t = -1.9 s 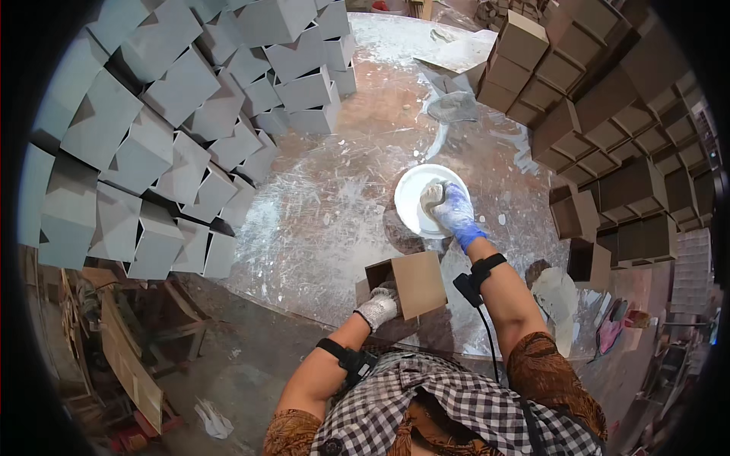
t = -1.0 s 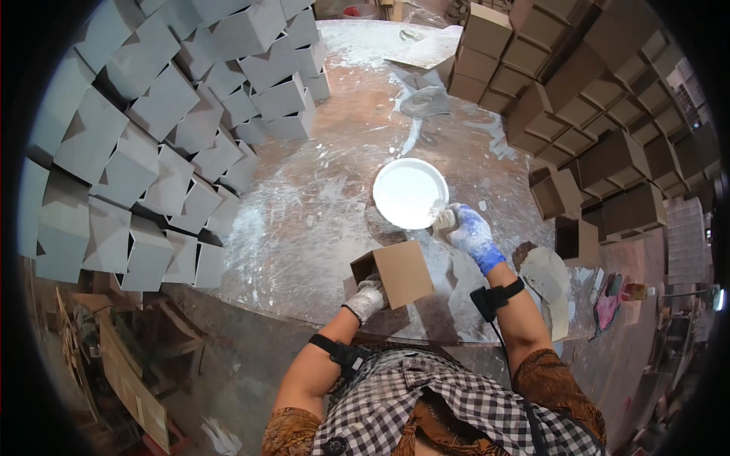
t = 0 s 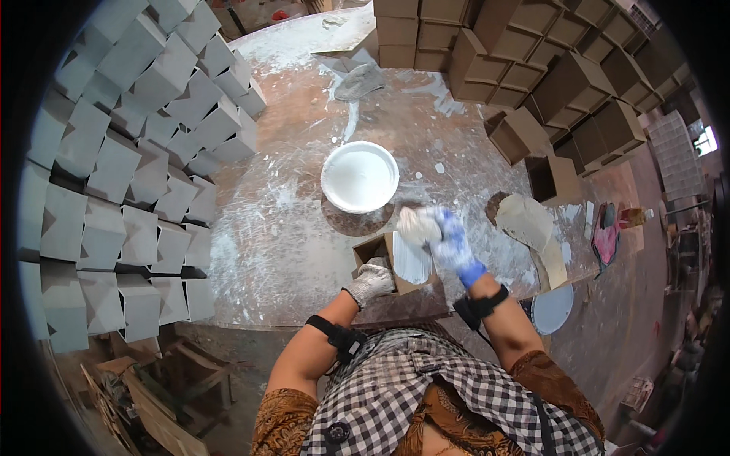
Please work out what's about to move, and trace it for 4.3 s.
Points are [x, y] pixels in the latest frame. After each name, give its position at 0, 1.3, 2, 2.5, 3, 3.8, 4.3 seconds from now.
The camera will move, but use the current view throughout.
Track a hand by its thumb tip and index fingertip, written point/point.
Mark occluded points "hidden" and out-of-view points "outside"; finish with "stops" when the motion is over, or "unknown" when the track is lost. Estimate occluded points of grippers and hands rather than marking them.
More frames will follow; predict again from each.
paint-soaked wadded rag: [417, 226] [407, 241] [433, 220] [442, 283] [419, 310] [447, 255] [422, 310]
right hand: [422, 240]/[421, 217] [412, 253]/[405, 233] [438, 234]/[437, 211] [447, 289]/[445, 269] [428, 310]/[417, 294] [451, 268]/[451, 249] [432, 306]/[424, 297]

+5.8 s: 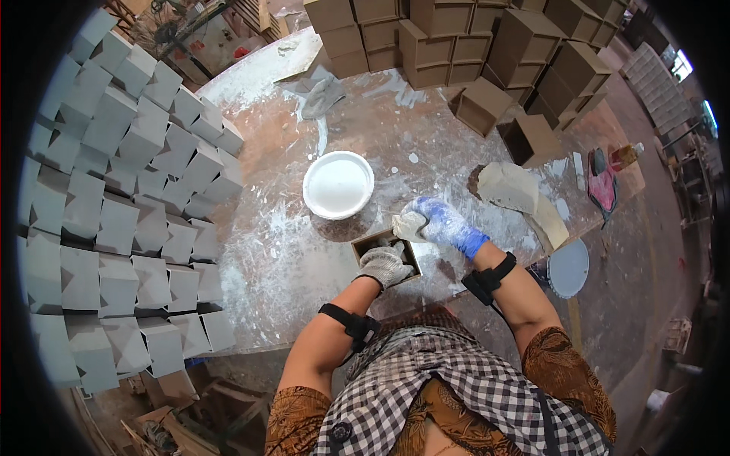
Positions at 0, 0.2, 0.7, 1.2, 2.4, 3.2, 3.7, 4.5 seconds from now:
small open-ended brown box: [386, 253] [385, 253] [384, 254] [399, 234] [408, 233] [386, 252] stops
paint-soaked wadded rag: [408, 225] [430, 279] [412, 228] [447, 226] [433, 210] [395, 222] [392, 208] [403, 272]
left hand: [411, 268]/[398, 246] [410, 269]/[398, 245] [410, 267]/[397, 244] [408, 240]/[399, 234] [422, 246]/[414, 224] [386, 268]/[388, 258] [383, 262]/[393, 257] [393, 278]/[392, 266]
right hand: [420, 229]/[407, 216] [443, 279]/[426, 267] [427, 237]/[414, 213] [450, 236]/[451, 211] [445, 218]/[438, 203] [410, 228]/[398, 208] [397, 212]/[393, 200] [413, 277]/[402, 267]

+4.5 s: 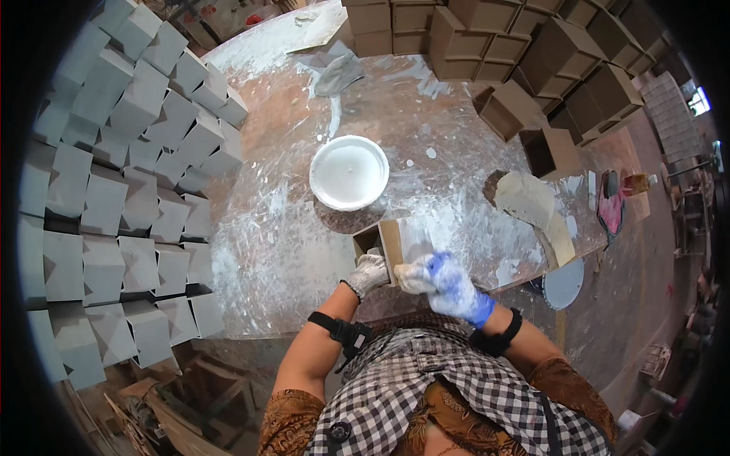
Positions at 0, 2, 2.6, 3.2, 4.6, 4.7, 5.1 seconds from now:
paint-soaked wadded rag: [413, 276] [419, 233] [398, 218] [408, 211] [389, 214] [394, 253] [459, 270]
left hand: [395, 274]/[395, 261] [398, 269]/[399, 256] [401, 269]/[403, 258] [400, 269]/[401, 252] [394, 271]/[395, 262] [395, 268]/[398, 262] [399, 256]/[406, 246]
right hand: [422, 282]/[412, 271] [430, 244]/[419, 229] [410, 234]/[406, 222] [422, 225]/[415, 208] [400, 230]/[393, 214] [405, 262]/[401, 255] [464, 284]/[460, 260]

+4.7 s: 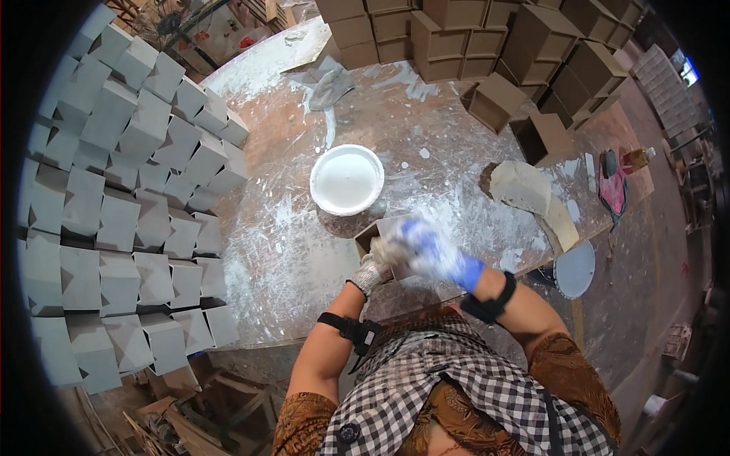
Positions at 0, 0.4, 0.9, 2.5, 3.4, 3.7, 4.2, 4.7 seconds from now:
small open-ended brown box: [386, 244] [400, 246] [403, 246] [400, 244] [401, 241] [411, 248] stops
paint-soaked wadded rag: [390, 250] [455, 261] [430, 261] [418, 260] [407, 263] [416, 222] [435, 300] [434, 216]
left hand: [399, 269]/[403, 263] [401, 256]/[407, 246] [410, 263]/[408, 254] [412, 268]/[410, 261] [416, 265]/[418, 263] [413, 263]/[412, 261] [417, 265]/[417, 254] [420, 256]/[419, 244]
right hand: [402, 258]/[397, 251] [463, 274]/[455, 250] [440, 268]/[431, 257] [424, 256]/[421, 242] [420, 265]/[414, 256] [426, 235]/[415, 214] [449, 299]/[433, 288] [442, 230]/[435, 210]

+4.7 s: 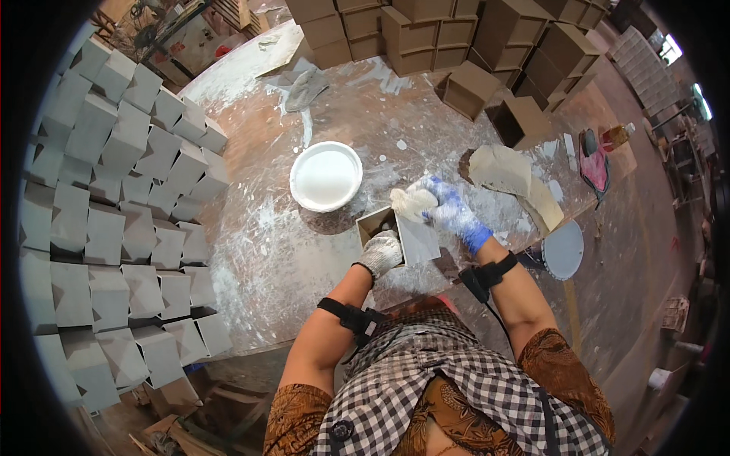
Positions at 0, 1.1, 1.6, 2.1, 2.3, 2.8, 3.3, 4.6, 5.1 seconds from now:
small open-ended brown box: [398, 237] [389, 238] [390, 234] [391, 239] [390, 235] [397, 245] [406, 245] [397, 245] [384, 249]
paint-soaked wadded rag: [412, 204] [429, 222] [404, 284] [402, 209] [419, 288] [441, 211] [430, 202] [453, 231] [407, 246]
left hand: [402, 247]/[401, 236] [398, 258]/[394, 250] [399, 256]/[394, 245] [398, 256]/[394, 247] [396, 253]/[395, 247] [398, 244]/[396, 242] [424, 262]/[414, 232] [409, 260]/[398, 248] [400, 263]/[401, 258]
right hand: [421, 218]/[412, 199] [430, 239]/[433, 213] [414, 284]/[406, 278] [414, 226]/[407, 207] [427, 285]/[420, 277] [444, 227]/[444, 203] [441, 213]/[431, 195] [460, 245]/[455, 222] [414, 250]/[407, 237]

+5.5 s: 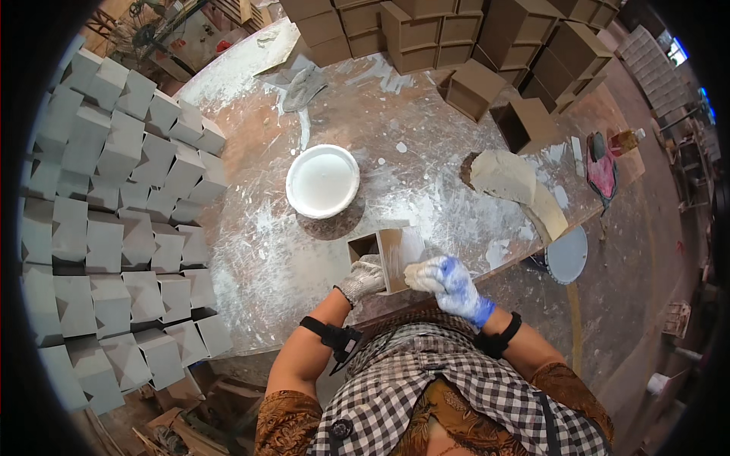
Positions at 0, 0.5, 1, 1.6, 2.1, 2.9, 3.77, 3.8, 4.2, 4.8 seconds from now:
paint-soaked wadded rag: [422, 276] [415, 266] [395, 254] [369, 222] [409, 234] [412, 214] [399, 304] [401, 309] [369, 252] [400, 238]
right hand: [430, 269]/[420, 262] [425, 252]/[423, 254] [399, 261]/[392, 256] [381, 245]/[373, 230] [417, 251]/[409, 238] [422, 225]/[418, 207] [409, 297]/[404, 287] [412, 300]/[406, 291] [379, 267]/[372, 252] [410, 252]/[405, 240]

